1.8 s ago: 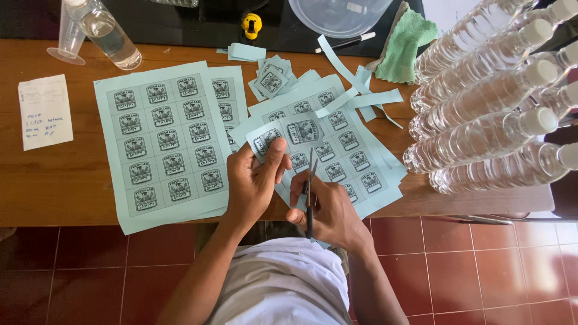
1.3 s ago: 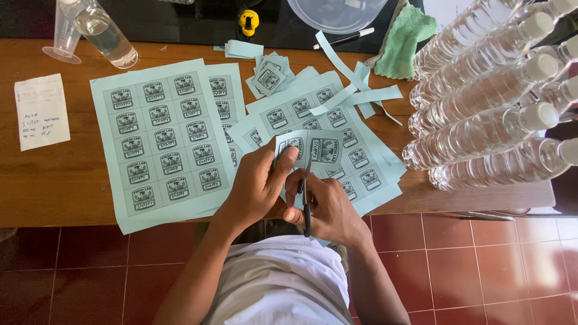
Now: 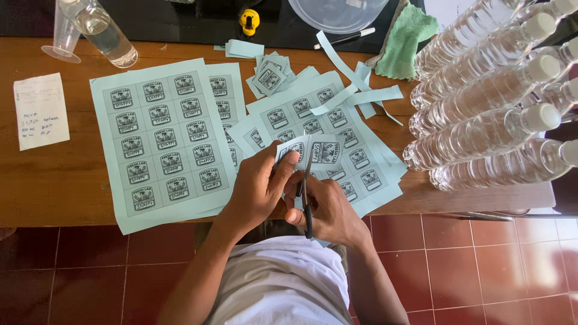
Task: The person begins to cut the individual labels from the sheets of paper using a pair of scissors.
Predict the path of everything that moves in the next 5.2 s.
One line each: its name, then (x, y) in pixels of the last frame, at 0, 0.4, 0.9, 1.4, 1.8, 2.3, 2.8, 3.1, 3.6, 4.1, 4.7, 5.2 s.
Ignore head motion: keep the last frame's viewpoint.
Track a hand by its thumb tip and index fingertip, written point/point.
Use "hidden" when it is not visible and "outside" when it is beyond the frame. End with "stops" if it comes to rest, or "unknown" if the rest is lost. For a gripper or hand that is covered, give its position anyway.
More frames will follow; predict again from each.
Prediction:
black-handled scissors: (306, 192) (309, 189) (307, 187) (307, 188) (307, 188) (308, 191) (313, 187) (303, 183) (295, 180) (293, 186) (331, 183) (333, 181)
small blue two-label paper piece: (307, 153) (311, 152) (310, 152) (310, 153) (309, 153) (307, 158) (312, 164) (303, 161) (295, 161) (290, 150) (268, 72) (269, 65)
left hand: (291, 161)/(290, 168) (299, 163)/(300, 171) (296, 158)/(298, 166) (295, 160)/(294, 172) (296, 162)/(294, 175) (296, 164)/(294, 182) (303, 172)/(299, 190) (295, 163)/(295, 162) (289, 147)/(315, 134) (276, 129)/(297, 122) (263, 54)/(269, 41) (270, 39)/(286, 43)
right hand: (283, 221)/(288, 194) (282, 223)/(296, 203) (283, 217)/(290, 208) (282, 222)/(290, 213) (281, 221)/(287, 214) (285, 232)/(291, 215) (291, 211)/(297, 208) (280, 207)/(288, 211) (268, 197)/(278, 203) (276, 216)/(279, 214) (319, 222)/(306, 212) (319, 218)/(307, 209)

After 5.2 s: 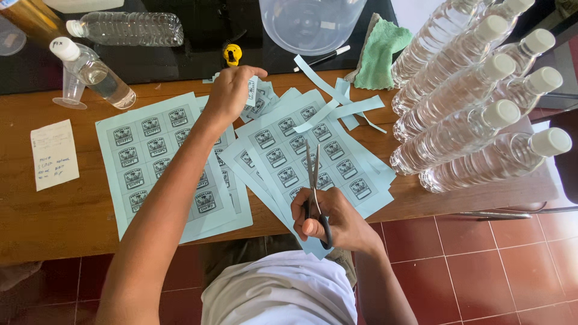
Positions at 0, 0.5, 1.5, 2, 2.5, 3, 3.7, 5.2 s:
black-handled scissors: (313, 192) (311, 191) (365, 173) (362, 178) (302, 189) (300, 189) (315, 159) (351, 164)
small blue two-label paper piece: (252, 91) (245, 92) (246, 103) stops
blue sheet of printed labels: (161, 168) (161, 168) (161, 168) (161, 168) (161, 168) (161, 168) (166, 171) (202, 164)
thin blue paper offcut strip: (316, 117) (316, 117) (336, 102) (343, 107) stops
left hand: (249, 69)/(266, 70) (249, 88)/(245, 72) (321, 123)/(317, 121) (325, 136)/(332, 116) (315, 242)/(313, 180) (310, 237)/(307, 188) (198, 139)/(180, 100) (164, 95)/(150, 89)
right hand: (300, 229)/(293, 222) (293, 222)/(290, 216) (327, 186)/(335, 186) (324, 194)/(337, 187) (276, 213)/(301, 184) (301, 218)/(294, 191) (309, 189)/(314, 164) (338, 197)/(335, 173)

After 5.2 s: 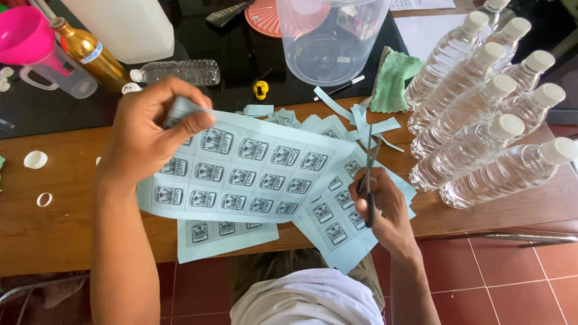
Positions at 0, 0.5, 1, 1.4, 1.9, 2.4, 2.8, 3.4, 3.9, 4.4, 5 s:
black-handled scissors: (368, 173) (364, 180) (366, 174) (359, 157) (379, 162) (346, 196) (311, 239) (309, 236) (308, 238) (307, 236) (316, 230)
blue sheet of printed labels: (240, 172) (248, 160) (259, 148) (316, 172) (285, 160) (250, 132) (238, 150) (258, 156) (255, 155) (253, 156) (271, 162)
left hand: (213, 117)/(202, 113) (178, 115)/(166, 111) (137, 152)/(165, 124) (267, 226)/(257, 188) (235, 213)/(271, 162) (259, 186)/(249, 160) (280, 191)/(272, 176) (287, 198)/(275, 180) (285, 197)/(273, 182) (282, 198)/(269, 179) (298, 205)/(291, 198)
right hand: (357, 203)/(355, 183) (327, 193)/(354, 187) (334, 177)/(349, 171) (318, 166)/(339, 162) (328, 184)/(366, 178) (327, 218)/(327, 201) (302, 260)/(298, 240) (296, 257)/(297, 239) (295, 254)/(296, 237) (295, 258)/(298, 245) (303, 251)/(302, 238)

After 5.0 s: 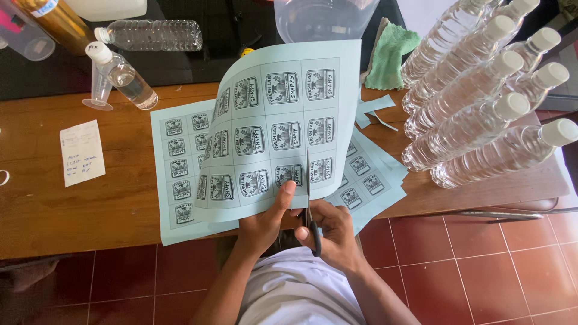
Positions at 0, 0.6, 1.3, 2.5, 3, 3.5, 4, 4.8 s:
black-handled scissors: (309, 209) (306, 205) (314, 202) (324, 197) (319, 195) (315, 193) (318, 193) (342, 170)
blue sheet of printed labels: (262, 138) (256, 140) (266, 145) (276, 154) (275, 155) (268, 156) (271, 157) (244, 149)
left hand: (291, 184)/(284, 177) (290, 186)/(282, 175) (296, 192)/(284, 169) (304, 204)/(295, 182) (303, 207)/(296, 189) (296, 205)/(285, 178) (295, 207)/(278, 174) (204, 194)/(200, 153)
right hand: (296, 231)/(294, 218) (294, 230)/(289, 214) (303, 228)/(301, 217) (314, 224)/(306, 215) (304, 219)/(302, 205) (300, 219)/(299, 211) (307, 223)/(306, 215) (296, 184)/(317, 176)

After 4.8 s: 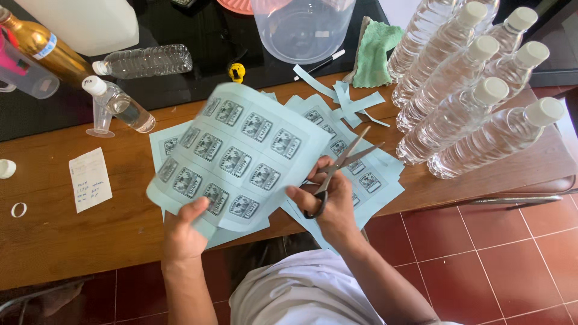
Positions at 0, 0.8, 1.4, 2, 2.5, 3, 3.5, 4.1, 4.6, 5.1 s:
black-handled scissors: (332, 172) (321, 180) (331, 195) (376, 169) (348, 155) (345, 124) (357, 154) (346, 249) (320, 246) (312, 237)
blue sheet of printed labels: (236, 161) (220, 164) (212, 127) (292, 126) (288, 155) (294, 149) (298, 167) (289, 157) stops
left hand: (201, 207)/(195, 168) (254, 197)/(262, 204) (219, 157)/(216, 80) (249, 145)/(266, 61) (252, 196)/(245, 145) (283, 205)/(264, 164) (306, 231)/(307, 226) (285, 203)/(271, 222) (288, 205)/(285, 206) (291, 204)/(290, 207)
right hand: (288, 190)/(309, 179) (292, 198)/(299, 189) (305, 228)/(309, 215) (383, 187)/(356, 163) (311, 167)/(325, 152) (335, 136)/(332, 109) (339, 166)/(347, 143) (336, 282)/(338, 275) (312, 264)/(314, 268) (300, 254)/(305, 261)

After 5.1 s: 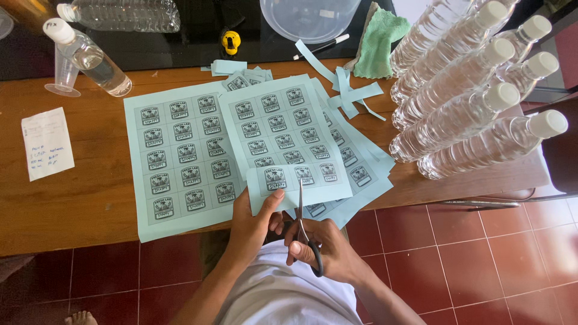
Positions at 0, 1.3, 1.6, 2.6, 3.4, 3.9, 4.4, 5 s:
black-handled scissors: (302, 227) (284, 133) (283, 136) (283, 132) (285, 130) (288, 125) stops
blue sheet of printed labels: (284, 142) (270, 47) (275, 54) (265, 77) (269, 80) (272, 76) (275, 69) (280, 66)
left hand: (281, 191)/(278, 194) (265, 93)/(260, 86) (262, 96)/(255, 92) (256, 92)/(254, 92) (257, 94)/(252, 91) (265, 99)/(266, 62) (266, 97)/(268, 60) (273, 99)/(276, 53)
right hand: (289, 245)/(291, 250) (270, 159)/(269, 148) (269, 163)/(268, 151) (267, 156)/(280, 156) (271, 162)/(282, 156) (275, 153)/(283, 150) (269, 148)/(285, 151) (273, 153)/(278, 143)

